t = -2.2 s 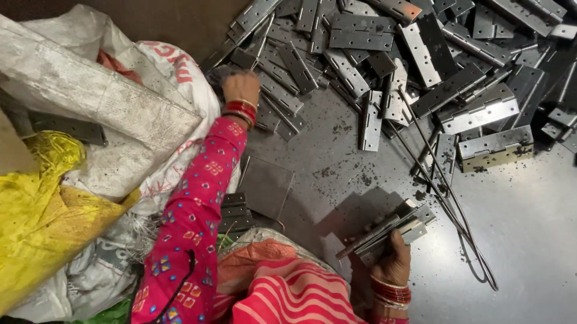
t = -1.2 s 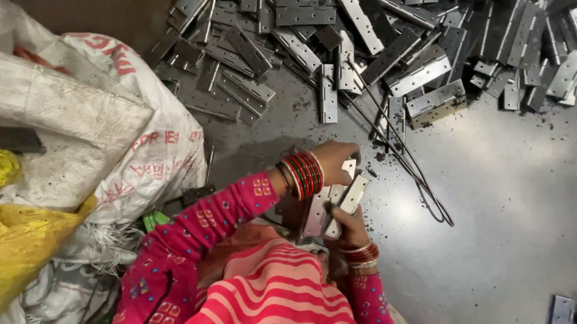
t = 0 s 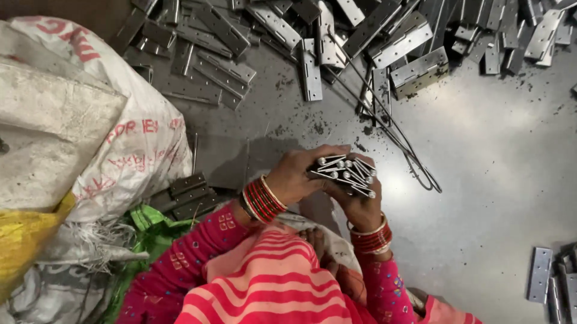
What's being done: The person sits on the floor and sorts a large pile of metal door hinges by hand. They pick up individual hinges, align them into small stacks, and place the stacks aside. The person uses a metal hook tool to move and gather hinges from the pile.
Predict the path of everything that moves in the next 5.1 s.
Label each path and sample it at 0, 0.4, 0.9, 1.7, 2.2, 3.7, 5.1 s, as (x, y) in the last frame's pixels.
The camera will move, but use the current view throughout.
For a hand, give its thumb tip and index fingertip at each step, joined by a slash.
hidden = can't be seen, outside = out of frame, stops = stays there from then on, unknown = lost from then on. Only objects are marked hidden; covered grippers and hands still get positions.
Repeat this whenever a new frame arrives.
stack of steel hinges: (345, 175) (337, 168) (431, 208) outside hidden hidden hidden
left hand: (335, 185)/(343, 151) (329, 190)/(327, 160) (423, 230)/(430, 186) (369, 219)/(377, 189) (293, 168)/(296, 151) (196, 63)/(193, 61) (165, 57)/(159, 56)
right hand: (321, 188)/(338, 163) (316, 190)/(327, 169) (437, 210)/(435, 202) outside (423, 176)/(451, 153) (312, 162)/(312, 159) (311, 177)/(318, 164)

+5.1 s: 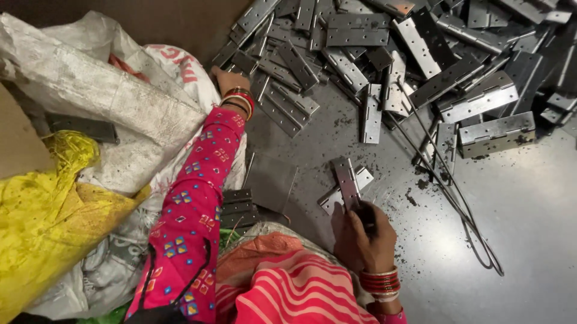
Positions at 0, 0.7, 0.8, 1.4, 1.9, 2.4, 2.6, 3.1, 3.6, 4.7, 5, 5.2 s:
stack of steel hinges: hidden hidden hidden (269, 84) (271, 89) (277, 96) (268, 99) (269, 102) (271, 104) (304, 130) (268, 140) (262, 149)
steel door hinge: (347, 186) (330, 183) (328, 178) (312, 155) stops
steel door hinge: hidden hidden hidden hidden hidden (268, 92) (263, 93) (262, 93) (263, 95) (284, 103) stops
left hand: (238, 88)/(233, 87) (277, 97)/(265, 87) (260, 91)/(245, 82) (263, 114)/(258, 111) (267, 104)/(254, 104) (279, 115)/(266, 116) (267, 112)/(261, 112) (268, 114)/(261, 116) (271, 105)/(264, 107) (297, 140)/(297, 126) (263, 140)/(275, 150) (254, 138)/(266, 138)
right hand: (354, 212)/(363, 200) (346, 188)/(355, 178) (340, 169)/(348, 160) (273, 71)/(286, 51) (282, 86)/(294, 70) (288, 97)/(301, 86) (283, 101)/(299, 90) (272, 106)/(290, 101) (276, 107)/(291, 103) (292, 144)/(302, 124) (261, 136)/(280, 130) (281, 108)/(295, 106)

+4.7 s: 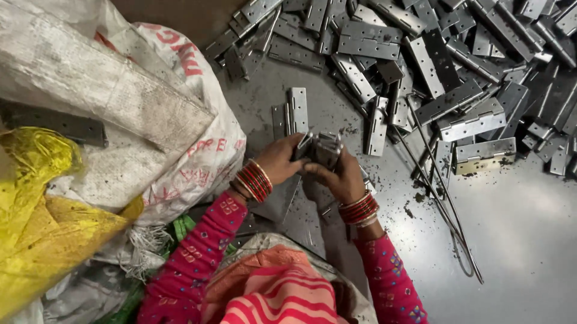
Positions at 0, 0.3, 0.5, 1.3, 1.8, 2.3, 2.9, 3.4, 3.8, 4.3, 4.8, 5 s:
stack of steel hinges: (319, 149) (277, 154) (267, 161) (272, 160) (264, 167) (267, 169) (268, 169) (267, 170) (266, 167) (266, 170) (270, 168) (270, 173)
steel door hinge: (298, 113) (298, 113) (298, 113) (281, 168) hidden hidden hidden hidden hidden hidden hidden hidden
steel door hinge: (284, 128) (284, 128) (284, 128) (284, 128) (296, 122) (296, 125) (290, 133) (290, 137) (298, 126) (304, 147) (286, 165) (292, 168)
left hand: (307, 157)/(308, 141) (268, 150)/(280, 165) (260, 148)/(272, 149) (258, 154)/(275, 147) (264, 160)/(268, 152) (268, 163)/(267, 153) (273, 162)/(270, 150) (271, 162)/(270, 152) (269, 161)/(270, 154) (263, 160)/(269, 153) (273, 164)/(271, 154) (272, 165)/(271, 155)
right hand: (307, 166)/(319, 143) (273, 151)/(295, 147) (294, 118)/(310, 118) (285, 141)/(292, 138) (299, 131)/(312, 124) (303, 132)/(314, 124) (294, 141)/(308, 125) (293, 138)/(307, 131) (294, 134)/(300, 129) (310, 144)/(310, 143) (280, 163)/(297, 159) (292, 165)/(305, 158)

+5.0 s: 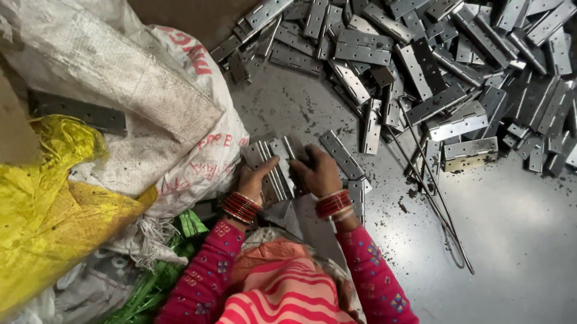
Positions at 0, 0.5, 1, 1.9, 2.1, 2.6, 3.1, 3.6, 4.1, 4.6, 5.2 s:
stack of steel hinges: (273, 168) (272, 170) (271, 170) (272, 169) (269, 169) (267, 170) (270, 173) (269, 175) (366, 213) (369, 222) (387, 206)
steel door hinge: (336, 200) (336, 200) (336, 200) (336, 200) (336, 200) (336, 200) (348, 203) (372, 212) hidden hidden hidden
steel door hinge: (356, 202) (356, 202) (356, 202) (356, 202) (356, 202) (356, 202) (368, 227) (380, 219) hidden hidden hidden
steel door hinge: (342, 155) (342, 155) (342, 155) (342, 155) (342, 155) (332, 146) (365, 190) (375, 208) hidden hidden hidden
steel door hinge: (294, 164) (337, 174) (342, 184) (318, 172) (281, 168) hidden hidden hidden hidden hidden hidden
left hand: (275, 160)/(274, 152) (276, 163)/(275, 158) (275, 163)/(273, 156) (270, 160)/(269, 151) (266, 162)/(268, 152) (269, 164)/(266, 150) (269, 166)/(266, 152) (273, 171)/(270, 157) (371, 216)/(370, 198) (364, 244)/(382, 198) (384, 225)/(385, 193)
right hand: (294, 161)/(306, 154) (336, 160)/(326, 161) (349, 165)/(336, 177) (319, 165)/(319, 172) (290, 152)/(296, 153) (333, 148)/(336, 145) (363, 213)/(343, 196) (377, 225)/(382, 216) (376, 224)/(383, 205) (363, 233)/(382, 198) (376, 226)/(380, 211)

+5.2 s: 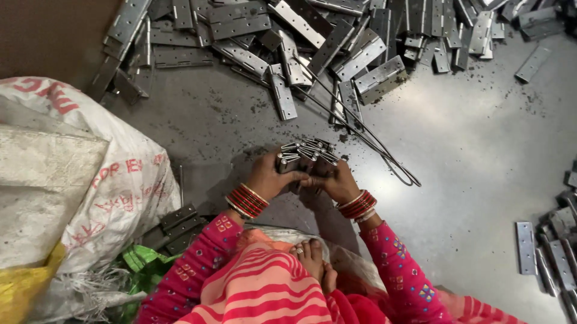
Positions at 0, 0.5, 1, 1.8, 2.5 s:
stack of steel hinges: (307, 157) (395, 206) (432, 206) outside hidden
long metal wire hook: (356, 128) (356, 128) (356, 128) (356, 128) (357, 141)
left hand: (308, 176)/(298, 147) (388, 210)/(400, 175) (466, 229)/(462, 204) (450, 244)/(465, 225) (364, 224)/(365, 211)
right hand: (308, 179)/(306, 164) (376, 210)/(389, 184) outside outside (394, 196)/(400, 190)

